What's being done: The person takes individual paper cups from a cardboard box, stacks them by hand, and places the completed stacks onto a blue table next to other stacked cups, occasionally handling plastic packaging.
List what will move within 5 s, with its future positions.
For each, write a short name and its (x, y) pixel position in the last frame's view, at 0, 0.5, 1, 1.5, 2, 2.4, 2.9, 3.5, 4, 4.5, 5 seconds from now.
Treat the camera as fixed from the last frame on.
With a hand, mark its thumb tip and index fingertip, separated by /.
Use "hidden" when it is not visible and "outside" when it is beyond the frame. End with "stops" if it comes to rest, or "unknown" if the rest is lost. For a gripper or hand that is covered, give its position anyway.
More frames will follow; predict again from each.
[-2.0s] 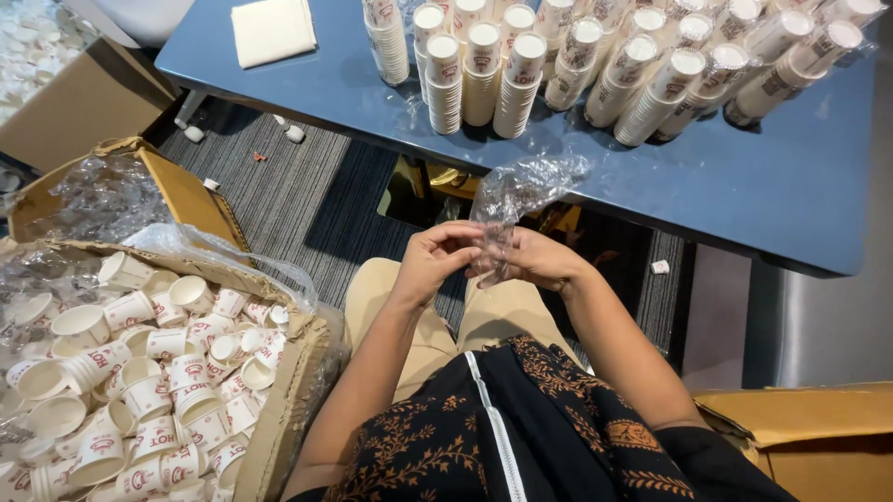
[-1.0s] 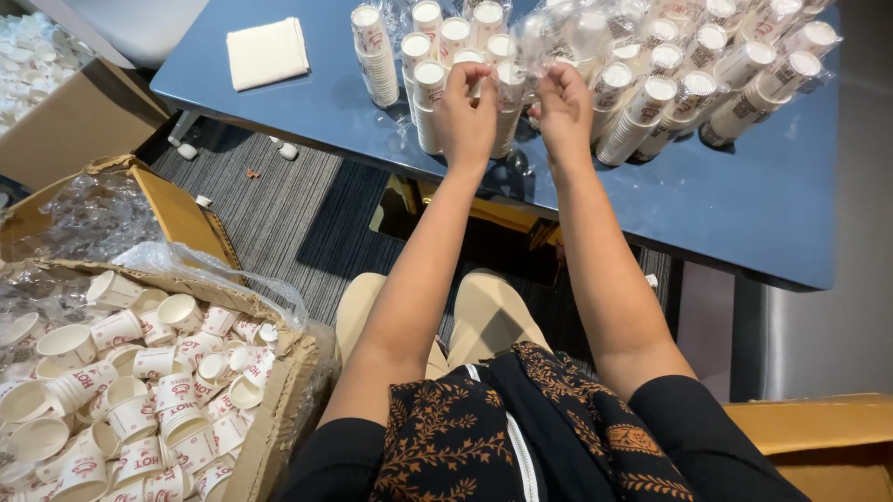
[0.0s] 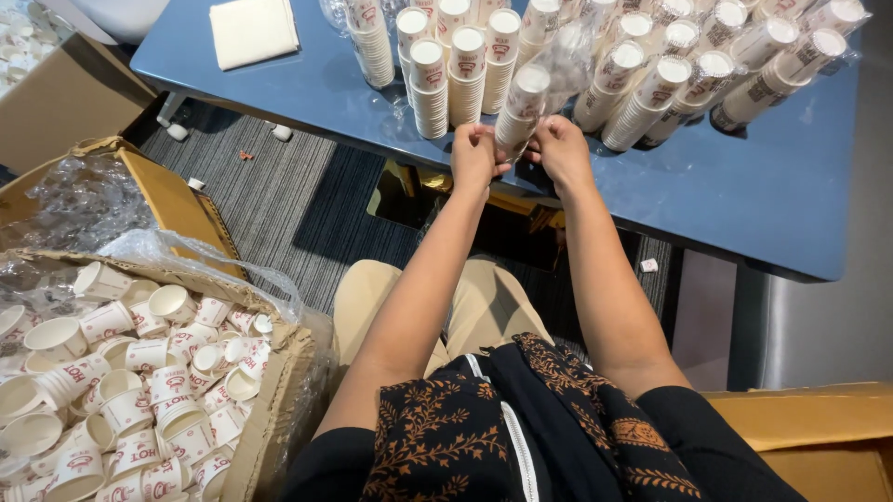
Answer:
stack of white paper cups: (520, 112) (505, 166) (565, 308) (445, 288) (443, 317) (399, 256) (306, 115) (321, 38) (346, 30) stops
stack of white paper cups: (428, 91) (428, 91) (428, 91) (428, 91) (428, 91) (428, 91) (428, 91) (428, 91) (448, 78) (448, 78) (466, 96)
stack of white paper cups: (466, 77) (466, 77) (466, 77) (466, 77) (466, 77) (466, 77) (466, 77) (466, 77) (466, 77) (506, 26) (502, 69)
stack of white paper cups: (410, 31) (410, 31) (410, 31) (410, 31) (410, 31) (410, 31) (410, 31) (410, 31) (431, 21) (440, 19) (468, 36)
stack of white paper cups: (501, 59) (501, 59) (501, 59) (501, 59) (501, 59) (501, 59) (501, 59) (501, 59) (501, 59) (519, 54) (537, 66)
stack of white paper cups: (452, 13) (452, 13) (452, 13) (452, 13) (452, 13) (452, 13) (452, 13) (452, 13) (452, 13) (483, 4) (508, 13)
clear plastic sleeve: (537, 91) (505, 158) (564, 308) (442, 293) (441, 322) (398, 256) (300, 113) (317, 33) (345, 28) stops
left hand: (490, 127)/(488, 128) (479, 154)/(481, 151) (475, 219)/(467, 212) (463, 254)/(458, 204) (425, 241)/(438, 247) (412, 248)/(411, 235) (351, 127)/(316, 123) (348, 80)/(308, 63) (415, 67)/(408, 40) (400, 35)/(433, 19) (431, 75)/(451, 57)
right hand: (537, 118)/(529, 127) (531, 148)/(522, 146) (519, 207)/(517, 208) (479, 224)/(494, 211) (437, 293)/(435, 243) (427, 277)/(428, 231) (447, 185)/(451, 157) (472, 163)/(478, 153) (483, 127)/(540, 60) (481, 126)/(539, 53) (486, 133)/(548, 65)

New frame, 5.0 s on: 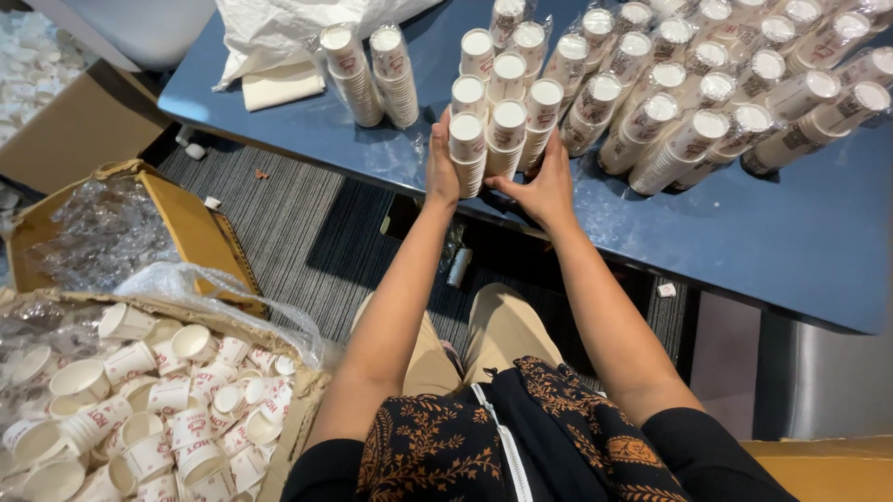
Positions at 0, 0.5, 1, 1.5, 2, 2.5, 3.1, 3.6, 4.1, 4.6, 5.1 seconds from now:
stack of white paper cups: (467, 153) (451, 172) (451, 172) (451, 172) (451, 172) (451, 172) (454, 162) (451, 165) (466, 192) (404, 237) (442, 285)
stack of white paper cups: (504, 141) (473, 159) stops
stack of white paper cups: (467, 96) (435, 134) stops
stack of white paper cups: (539, 123) (509, 144) stops
stack of white paper cups: (508, 74) (475, 94) stops
stack of white paper cups: (477, 50) (437, 73) stops
clear plastic sleeve: hidden hidden hidden (396, 346) (517, 326) (416, 163) (415, 106) (459, 135) (478, 183) (389, 244) (441, 291)
left hand: (431, 129)/(451, 106) (207, 402)/(170, 387) (1, 481)/outside (365, 373)/(378, 300) (509, 257)/(510, 233) (435, 145)/(446, 142) (435, 113)/(436, 123) (430, 156)/(435, 166) (421, 189)/(427, 190) (414, 223)/(415, 211) (419, 229)/(422, 227)
right hand: (489, 183)/(550, 115) (548, 179)/(584, 145) (562, 181)/(579, 151) (472, 316)/(449, 219) (518, 239)/(515, 236) (486, 177)/(490, 140) (482, 145)/(475, 142) (478, 177)/(472, 177) (480, 198)/(472, 195) (466, 219)/(456, 217) (444, 246)/(441, 241)

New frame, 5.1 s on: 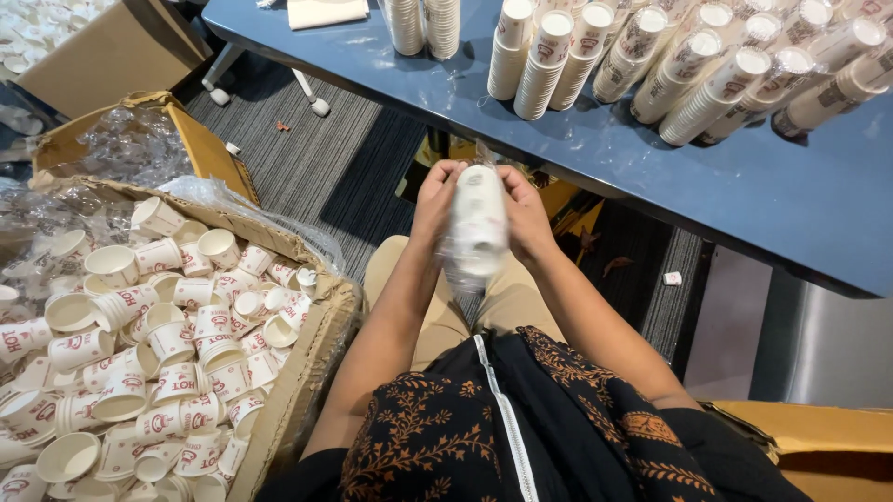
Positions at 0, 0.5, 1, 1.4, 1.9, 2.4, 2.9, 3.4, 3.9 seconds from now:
stack of white paper cups: (479, 223) (422, 260) (473, 317) (454, 320) (731, 144) (771, 132) stops
clear plastic sleeve: (476, 230) (421, 260) (475, 317) (455, 320) (736, 142) (771, 132) stops
clear plastic sleeve: hidden hidden hidden hidden hidden hidden hidden outside (180, 284)
left hand: (459, 168)/(461, 168) (445, 181)/(451, 173) (448, 246)/(453, 251) (421, 266)/(438, 277) (457, 237)/(464, 224) (368, 322)/(351, 283) outside outside (164, 297)/(110, 238)
right hand: (484, 185)/(480, 181) (475, 195)/(474, 188) (464, 262)/(465, 248) (469, 292)/(460, 264) (663, 158)/(712, 148) (723, 162)/(798, 150) (510, 260)/(524, 263) (528, 261)/(543, 265) (513, 230)/(513, 205)

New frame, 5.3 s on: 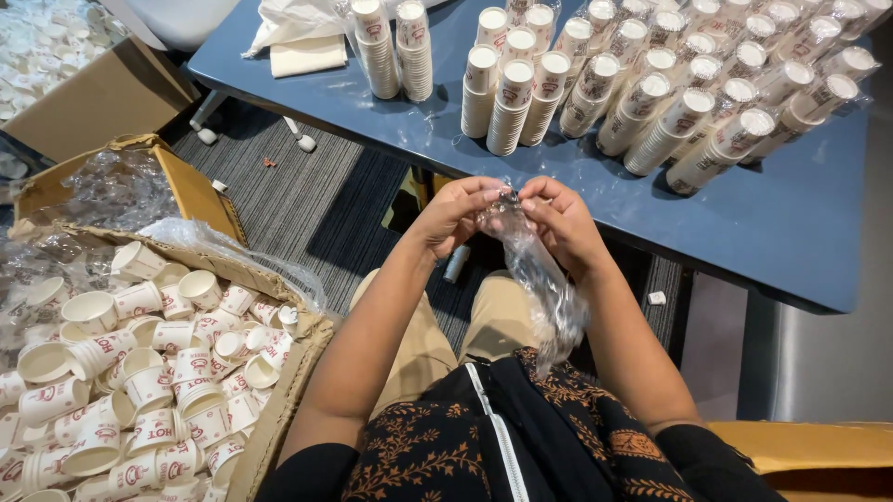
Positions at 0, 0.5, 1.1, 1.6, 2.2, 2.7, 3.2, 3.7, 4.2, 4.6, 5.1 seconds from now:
stack of white paper cups: (509, 107) (509, 107) (529, 104) (532, 112) (562, 106) (504, 119) (296, 292) (282, 328) (391, 347) (530, 316) (480, 321)
clear plastic sleeve: (537, 276) (581, 77) (587, 86) (562, 81) (565, 98) (498, 113) (277, 302) (258, 335) (380, 357) (533, 318) (479, 324)
left hand: (492, 191)/(499, 188) (498, 41)/(498, 40) (523, 69)/(520, 66) (509, 101)/(515, 104) (523, 131)/(529, 132) (532, 155)/(529, 151) (406, 261)/(396, 248) (372, 325)/(343, 286) (461, 319)/(424, 292) (513, 299)/(500, 272) (501, 297)/(486, 274)
right hand: (530, 201)/(526, 195) (535, 71)/(544, 52) (567, 86)/(564, 71) (544, 114)/(540, 108) (552, 139)/(548, 135) (550, 163)/(542, 145) (393, 259)/(384, 237) (395, 329)/(380, 318) (458, 293)/(420, 299) (513, 239)/(487, 268) (502, 274)/(481, 240)

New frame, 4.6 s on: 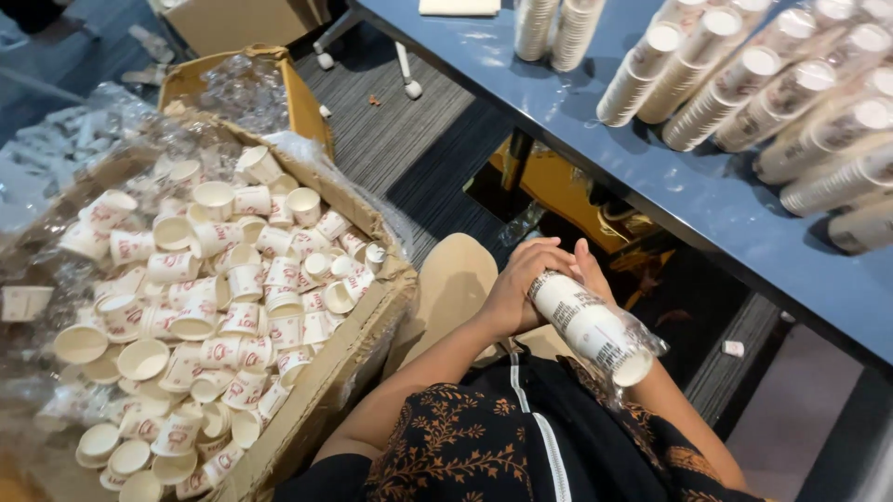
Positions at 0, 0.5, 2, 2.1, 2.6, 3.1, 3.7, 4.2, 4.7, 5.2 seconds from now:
stack of white paper cups: (592, 328) (539, 317) outside outside outside stops
clear plastic sleeve: (597, 330) (539, 322) outside outside outside stops
clear plastic sleeve: hidden hidden hidden hidden hidden hidden outside (494, 312) (663, 315) (581, 319)
left hand: (571, 304)/(567, 275) (555, 298)/(547, 271) (528, 264)/(532, 232) (523, 262)/(527, 231) (421, 272)/(417, 237) (89, 327)/(34, 323) outside (492, 241)/(492, 243) (578, 244)/(606, 241) (561, 257)/(552, 250)
right hand: (582, 244)/(547, 265) (567, 277)/(550, 237) (828, 226)/(886, 232) (832, 228)/outside (578, 232)/(583, 229) (469, 319)/(467, 309) (494, 300)/(495, 291) (511, 275)/(509, 211) (625, 245)/(621, 241) (587, 277)/(578, 271)

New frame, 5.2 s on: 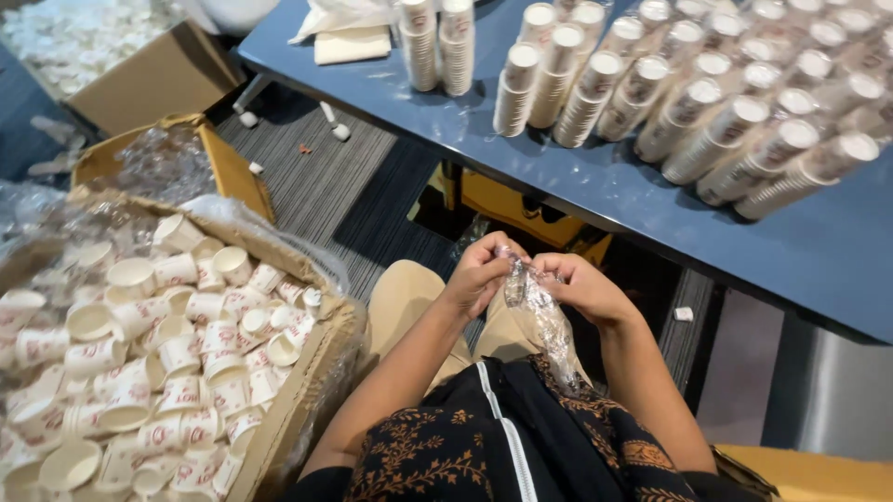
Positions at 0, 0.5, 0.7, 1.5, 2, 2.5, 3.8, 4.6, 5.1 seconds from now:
stack of white paper cups: (515, 89) (515, 89) (515, 89) (515, 100) (507, 110) (509, 129) (487, 287) (477, 310) (528, 276)
clear plastic sleeve: (547, 321) (558, 270) (506, 247) (489, 114) (522, 87) (514, 113) (485, 287) (475, 311) (525, 279)
left hand: (516, 265)/(506, 259) (520, 203)/(518, 205) (518, 166)/(510, 167) (493, 71)/(492, 83) (486, 99)/(490, 109) (480, 124)/(480, 127) (511, 230)/(501, 211) (454, 270)/(461, 278) (475, 249)/(509, 253)
right hand: (544, 279)/(537, 275) (562, 225)/(552, 228) (559, 200)/(548, 191) (536, 75)/(535, 65) (528, 111)/(516, 112) (532, 127)/(524, 129) (505, 233)/(512, 225) (489, 309)/(485, 272) (512, 276)/(526, 240)

